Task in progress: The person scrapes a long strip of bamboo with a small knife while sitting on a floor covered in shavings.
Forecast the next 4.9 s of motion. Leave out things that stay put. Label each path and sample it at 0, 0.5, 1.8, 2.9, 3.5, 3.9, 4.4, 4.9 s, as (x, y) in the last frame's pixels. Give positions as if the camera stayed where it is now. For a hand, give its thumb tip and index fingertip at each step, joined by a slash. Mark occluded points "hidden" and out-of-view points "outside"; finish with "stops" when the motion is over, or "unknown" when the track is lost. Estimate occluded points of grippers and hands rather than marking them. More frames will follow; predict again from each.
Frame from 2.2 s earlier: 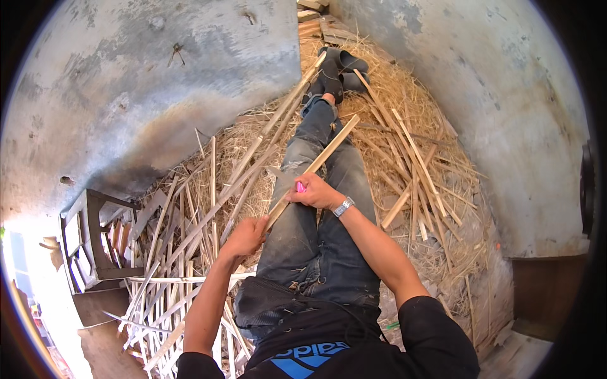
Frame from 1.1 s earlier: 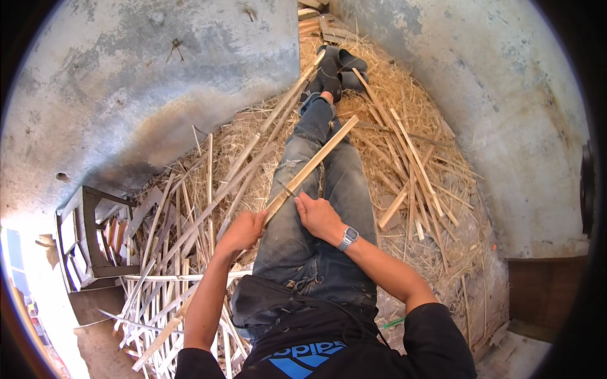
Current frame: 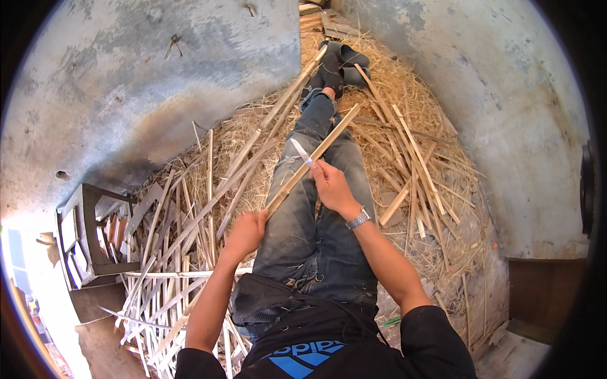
small knife with pink handle: (305, 156) (309, 168) (309, 170) (323, 142) (289, 186) (291, 193) (298, 192) (298, 196)
left hand: (266, 210)/(259, 225) (266, 210)/(259, 228) (267, 206)/(260, 224) (269, 211)/(265, 221) (269, 212)/(265, 220) (270, 212)/(264, 221) (270, 214)/(263, 223) (261, 223)/(257, 230)
right hand: (312, 165)/(314, 177) (315, 174)/(317, 186) (314, 177)/(317, 195) (325, 147)/(329, 167) (299, 183)/(305, 195) (300, 186)/(311, 210) (299, 194)/(311, 204) (300, 190)/(315, 203)

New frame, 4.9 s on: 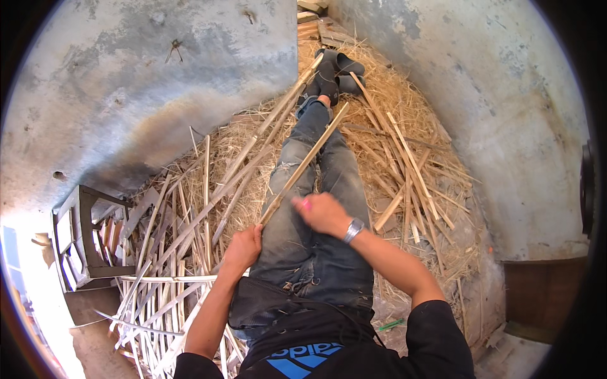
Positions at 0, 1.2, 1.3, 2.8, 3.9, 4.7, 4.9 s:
long bamboo strip: (268, 213) (253, 235) (254, 240) (265, 221) (254, 236) stops
small knife with pink handle: (296, 201) (375, 140) (372, 137) (286, 212) (350, 147) (340, 142) (309, 174)
left hand: (259, 227)/(255, 234) (233, 255)/(233, 271) (237, 253)/(239, 273) (251, 232)/(245, 249) (239, 245)/(233, 267) (233, 253)/(227, 276) (234, 251)/(228, 273)
right hand: (298, 195)/(312, 208) (369, 140)/(372, 160) (367, 137)/(368, 159) (284, 207)/(302, 220) (349, 152)/(357, 167) (339, 145)/(349, 166) (309, 170)/(325, 181)

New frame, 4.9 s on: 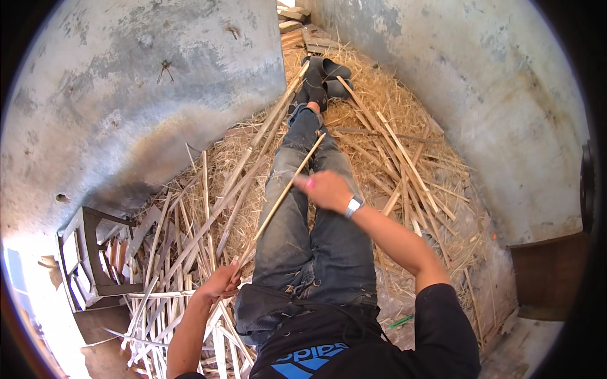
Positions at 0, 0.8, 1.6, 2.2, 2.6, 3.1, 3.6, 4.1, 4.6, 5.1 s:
long bamboo strip: (250, 246) (118, 164) (149, 152) (299, 183) (296, 187) (290, 180) (285, 185) stops
small knife with pink handle: (302, 180) (333, 149) (313, 158) (354, 148) (335, 152) (295, 212) (288, 218) (292, 215) (302, 221) (301, 218)
left hand: (236, 260)/(232, 283) (134, 182)/(148, 196) (105, 205)/(118, 169) (240, 227)/(230, 213) (255, 230)/(252, 240) (272, 221)/(262, 224) (263, 234)/(255, 236) (266, 233)/(258, 234) (264, 238)/(256, 237) (266, 233)/(257, 232)
right hand: (301, 176)/(319, 185) (332, 150)/(339, 169) (302, 171)/(292, 179) (338, 149)/(333, 163) (330, 150)/(329, 165) (296, 217)/(312, 228) (291, 225)/(307, 228) (295, 222)/(313, 227) (299, 223)/(314, 231) (307, 225)/(323, 233)

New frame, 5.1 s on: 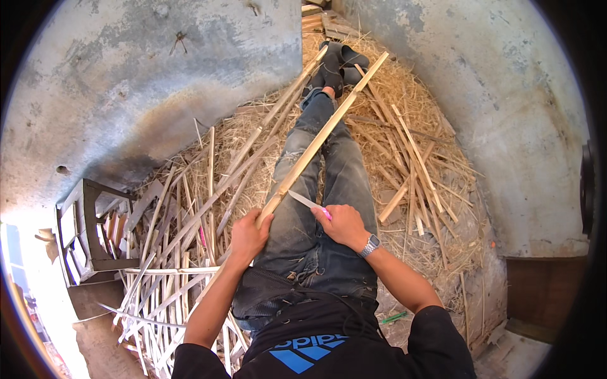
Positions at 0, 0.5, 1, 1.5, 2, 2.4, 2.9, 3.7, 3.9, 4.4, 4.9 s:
long bamboo strip: (297, 169) (295, 170) (292, 170) (294, 171) (300, 165) (300, 165) (287, 183) (299, 162) (290, 174) (279, 179) (292, 166)
small knife with pink handle: (308, 203) (302, 204) (302, 202) (308, 197) (301, 190) (291, 189) (308, 167) (291, 190) (306, 169) (323, 135) (302, 178)
left hand: (272, 216)/(262, 214) (270, 219)/(262, 217) (258, 230)/(250, 226) (259, 232)/(254, 229) (275, 215)/(267, 215) (276, 216)/(267, 215) (256, 239)/(251, 239) (264, 228)/(258, 222) (249, 243)/(244, 237) (220, 273)/(215, 265) (262, 226)/(256, 223)
right hand: (314, 211)/(329, 221) (306, 211)/(325, 222) (305, 209)/(323, 218) (311, 196)/(330, 206) (303, 195)/(315, 206) (291, 195)/(305, 205) (314, 173)/(328, 179) (292, 189)/(306, 201) (307, 173)/(322, 183) (326, 142)/(338, 158) (302, 186)/(315, 200)

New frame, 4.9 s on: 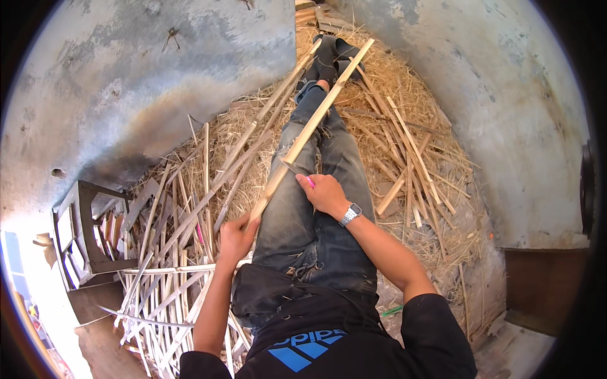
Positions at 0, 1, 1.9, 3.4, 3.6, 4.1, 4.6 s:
long bamboo strip: (287, 160) (275, 174) (282, 181) (293, 166) (285, 175) (272, 182) (276, 179)
small knife with pink handle: (298, 171) (334, 163) (355, 159) (336, 171) (349, 168) (338, 166) (338, 162)
left hand: (258, 222)/(252, 219) (212, 254)/(205, 251) (206, 242)/(198, 238) (233, 228)/(224, 224) (206, 250)/(198, 244) (189, 254)/(181, 247) (194, 249)/(186, 246)
right hand: (298, 180)/(311, 193) (340, 172)/(339, 151) (351, 167)/(357, 150) (333, 178)/(337, 160) (347, 174)/(353, 157) (339, 173)/(341, 157) (340, 170)/(340, 155)

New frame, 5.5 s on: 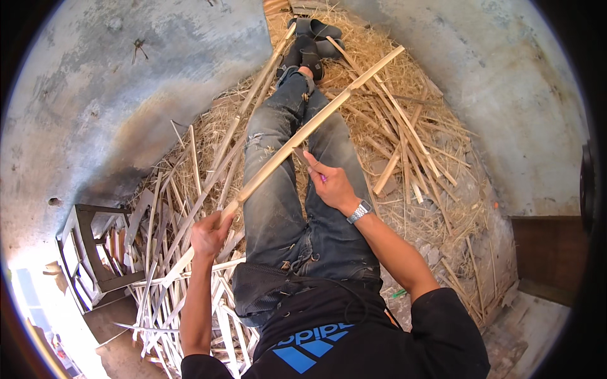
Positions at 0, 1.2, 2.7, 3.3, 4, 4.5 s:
long bamboo strip: (286, 150) (295, 134) (275, 154) (274, 160) (293, 136) (273, 164)
small knife with pink handle: (307, 163) (312, 158) (318, 131) (315, 132) (272, 182) (316, 133)
left hand: (232, 216)/(221, 217) (263, 192)/(247, 199) (206, 244)/(213, 252) (207, 232)/(213, 241) (248, 187)/(250, 204) (208, 239)/(214, 251)
right hand: (312, 169)/(307, 149) (304, 164)/(302, 151) (323, 135)/(328, 148) (326, 130)/(330, 145) (277, 184)/(288, 197) (321, 138)/(327, 151)

